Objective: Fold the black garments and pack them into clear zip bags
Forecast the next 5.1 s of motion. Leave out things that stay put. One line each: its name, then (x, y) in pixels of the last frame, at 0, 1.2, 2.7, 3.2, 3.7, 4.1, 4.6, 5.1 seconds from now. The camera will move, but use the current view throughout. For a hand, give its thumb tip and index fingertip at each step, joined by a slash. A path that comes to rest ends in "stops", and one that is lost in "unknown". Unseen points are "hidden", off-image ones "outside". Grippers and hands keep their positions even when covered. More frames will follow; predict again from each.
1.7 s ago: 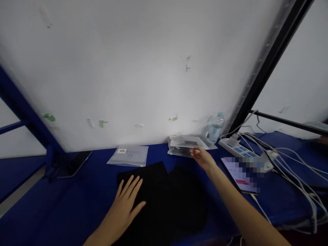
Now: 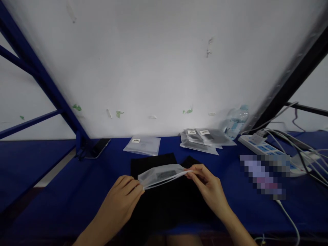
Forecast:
clear zip bag with label: (162, 176) (165, 174) (149, 136) (139, 140) (126, 145) (113, 151) stops
black garment: hidden (164, 185) (165, 189) (165, 188) (165, 191) (162, 193) (170, 195) (168, 194)
left hand: (141, 189)/(146, 192) (159, 179)/(160, 185) (136, 132)/(136, 131) unknown
right hand: (190, 172)/(188, 171) (173, 188)/(163, 176) (164, 203)/(157, 196) (148, 213)/(152, 194) (146, 217)/(152, 193) (164, 195)/(158, 189) (204, 181)/(206, 174) (200, 164)/(200, 164)

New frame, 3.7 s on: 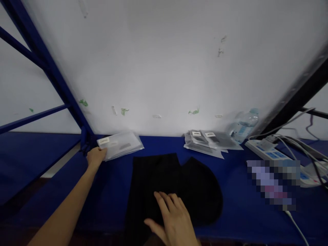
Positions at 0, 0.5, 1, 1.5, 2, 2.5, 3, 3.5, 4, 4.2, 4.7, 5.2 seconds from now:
clear zip bag with label: (130, 143) (117, 148) stops
clear zip bag with label: (222, 140) (222, 140) (222, 140) (222, 140) (222, 140) (222, 140) (222, 140) (222, 140) (222, 140) (222, 140) (221, 138) (214, 138)
black garment: (168, 191) (165, 193) (172, 196) (171, 195) (171, 197) (173, 196) (170, 193) (174, 192) (174, 188) stops
right hand: (147, 216)/(155, 193) (167, 196)/(161, 189) (209, 185)/(211, 177) (205, 167)/(204, 167) (206, 169)/(202, 168) (224, 210)/(221, 205) (179, 164)/(180, 162) (209, 180)/(201, 172) (195, 168)/(191, 160) (191, 175)/(191, 160) (224, 149)/(222, 146) (225, 145)/(223, 142)

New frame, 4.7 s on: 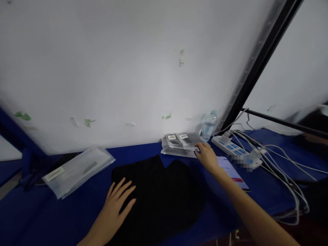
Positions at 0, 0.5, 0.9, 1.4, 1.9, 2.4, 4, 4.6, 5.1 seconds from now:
clear zip bag with label: (192, 141) (186, 141) (173, 142) (144, 183) (139, 186) (142, 187) (135, 171) (83, 172) (83, 172)
black garment: hidden hidden hidden hidden hidden hidden (144, 212) (147, 207) (150, 206)
left hand: (132, 200)/(137, 186) (124, 193)/(128, 192) (121, 189)/(123, 178) (116, 200)/(121, 199) (108, 201)/(113, 199) (109, 207)/(117, 203) (109, 168)/(117, 170) (93, 192)/(94, 187) (130, 213)/(124, 216)
right hand: (195, 150)/(193, 148) (196, 146)/(194, 144) (186, 144)/(185, 141) (138, 194)/(133, 183) (167, 179)/(164, 176) (155, 197)/(149, 196) (153, 215)/(136, 201) (126, 235)/(126, 216) (163, 188)/(165, 171)

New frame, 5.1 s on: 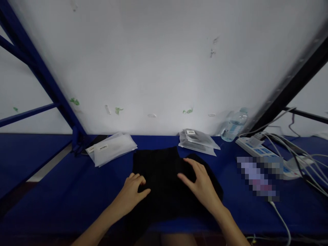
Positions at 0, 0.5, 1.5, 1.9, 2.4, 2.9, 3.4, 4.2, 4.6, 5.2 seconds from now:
clear zip bag with label: (199, 139) (199, 139) (199, 139) (199, 139) (199, 139) (199, 139) (199, 139) (169, 157) (181, 167) (169, 168)
black garment: (167, 187) (171, 187) (171, 189) (169, 187) (172, 183) (175, 182) (171, 187) stops
left hand: (150, 187)/(145, 189) (137, 163)/(137, 161) (127, 234)/(140, 226) (129, 178)/(140, 168) (145, 162)/(149, 151) (153, 175)/(157, 160) (154, 175)/(157, 160) (156, 164)/(158, 156) (149, 178)/(154, 180) (141, 178)/(145, 178)
right hand: (181, 173)/(183, 160) (207, 163)/(208, 160) (218, 205)/(210, 200) (185, 167)/(176, 157) (197, 166)/(190, 160) (197, 152)/(194, 149) (194, 149)/(192, 147) (185, 158)/(181, 153) (160, 178)/(154, 174) (198, 166)/(193, 160)

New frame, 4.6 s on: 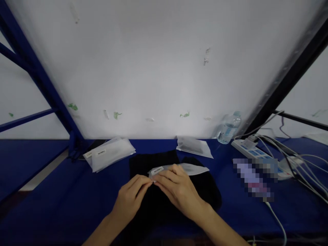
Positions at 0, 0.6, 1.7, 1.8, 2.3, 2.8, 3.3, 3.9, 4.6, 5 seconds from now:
clear zip bag with label: (178, 170) (167, 171) (168, 177) (167, 180) (139, 164) (117, 151) (114, 152) stops
black garment: hidden hidden hidden hidden (160, 182) (166, 183) (164, 180) (164, 183) (172, 187) (173, 187)
left hand: (148, 182)/(153, 184) (140, 182)/(144, 183) (146, 191)/(149, 192) (139, 177)/(145, 196) unknown
right hand: (158, 182)/(152, 178) (195, 168)/(190, 163) (176, 180)/(168, 177) (177, 182)/(167, 180) (174, 193)/(160, 179) (162, 193)/(158, 186) (176, 164)/(175, 166) (158, 199)/(154, 197) (187, 169)/(184, 166) (207, 166)/(210, 163)

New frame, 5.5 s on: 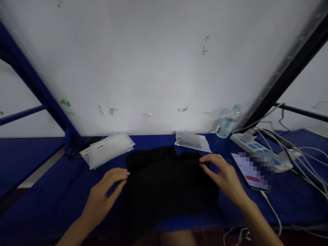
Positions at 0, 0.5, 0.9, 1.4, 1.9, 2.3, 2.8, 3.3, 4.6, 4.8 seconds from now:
clear zip bag: (192, 141) (192, 141) (192, 141) (192, 141) (192, 141) (192, 140) (175, 137) (159, 168) (156, 177) (156, 179)
black garment: (167, 189) (168, 188) (163, 187) (166, 182) stops
left hand: (124, 183)/(129, 180) (120, 230)/(136, 219) (125, 174)/(132, 169) (143, 177)/(148, 164) (146, 180)/(149, 164) unknown
right hand: (202, 164)/(200, 162) (216, 193)/(210, 190) (174, 164)/(171, 161) (190, 158)/(188, 161) (182, 162)/(182, 153) (191, 145)/(190, 145) (184, 142)/(182, 138) (158, 183)/(148, 177) (160, 185)/(155, 179) (167, 181)/(160, 180)

